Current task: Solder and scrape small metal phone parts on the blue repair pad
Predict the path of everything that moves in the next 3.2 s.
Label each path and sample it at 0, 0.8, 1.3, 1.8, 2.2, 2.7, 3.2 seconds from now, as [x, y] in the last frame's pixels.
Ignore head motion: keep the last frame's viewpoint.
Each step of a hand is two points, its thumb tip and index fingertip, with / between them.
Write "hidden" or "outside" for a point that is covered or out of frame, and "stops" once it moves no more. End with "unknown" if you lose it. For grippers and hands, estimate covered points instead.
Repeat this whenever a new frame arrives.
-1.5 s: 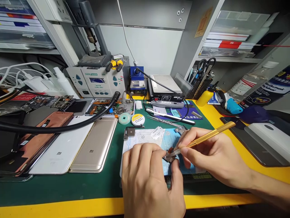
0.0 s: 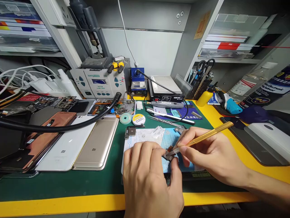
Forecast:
gold-handled craft knife: [199, 139] [199, 139] [201, 141] [204, 133] [207, 128] [213, 130] [209, 132]
left hand: [169, 157]/[168, 157] [169, 157]/[168, 158] [168, 157]/[168, 158] [171, 155]/[167, 158] [177, 167]/[176, 169] [167, 158]/[176, 150] [172, 165]/[169, 168]
right hand: [177, 147]/[182, 151] [177, 146]/[182, 151] [178, 149]/[183, 152] [185, 139]/[191, 143] [187, 136]/[189, 144] [190, 135]/[193, 140] [189, 136]/[190, 141]

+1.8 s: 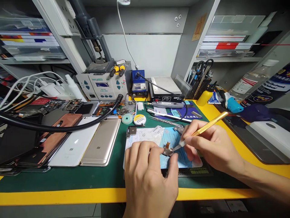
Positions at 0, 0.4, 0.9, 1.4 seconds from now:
gold-handled craft knife: [200, 131] [203, 126] [208, 128] [205, 131]
left hand: [169, 153]/[166, 155] [174, 163]/[173, 165] [165, 155]/[174, 148] [170, 161]/[167, 164]
right hand: [182, 137]/[188, 141] [184, 134]/[187, 142] stops

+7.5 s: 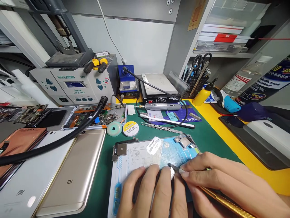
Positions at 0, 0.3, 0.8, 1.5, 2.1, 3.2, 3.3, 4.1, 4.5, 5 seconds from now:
gold-handled craft knife: [217, 197] [234, 182] [247, 167] [250, 166] [250, 172] [214, 138] [215, 139] [223, 146] [227, 152] [223, 154]
small metal phone part with flex cable: [173, 171] [174, 170] [174, 171] [196, 206] outside [179, 177] [179, 175] [169, 176] stops
left hand: [180, 196]/[180, 179] [185, 197]/[179, 176] [182, 196]/[181, 178] [199, 203]/[199, 200] outside [182, 184]/[176, 177] [176, 185]/[174, 177] [168, 184]/[172, 175] [169, 185]/[174, 172] [170, 184]/[177, 172]
right hand: [191, 184]/[183, 181] [198, 171]/[198, 177] [195, 162]/[196, 166] [220, 175]/[219, 187] [228, 184]/[219, 188] [195, 137]/[185, 142] [194, 137]/[187, 144] [196, 158]/[201, 167] [202, 172]/[198, 167] [195, 173]/[201, 176]

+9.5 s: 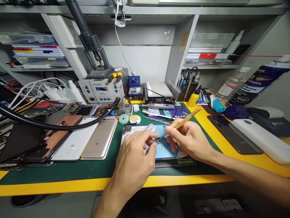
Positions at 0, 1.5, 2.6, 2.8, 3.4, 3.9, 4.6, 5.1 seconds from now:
right hand: [163, 131]/[171, 136] [162, 131]/[170, 139] [162, 132]/[171, 137] [161, 132]/[170, 137] [165, 129]/[171, 138] [162, 135]/[169, 141] [162, 131]/[170, 137] [162, 130]/[171, 139]

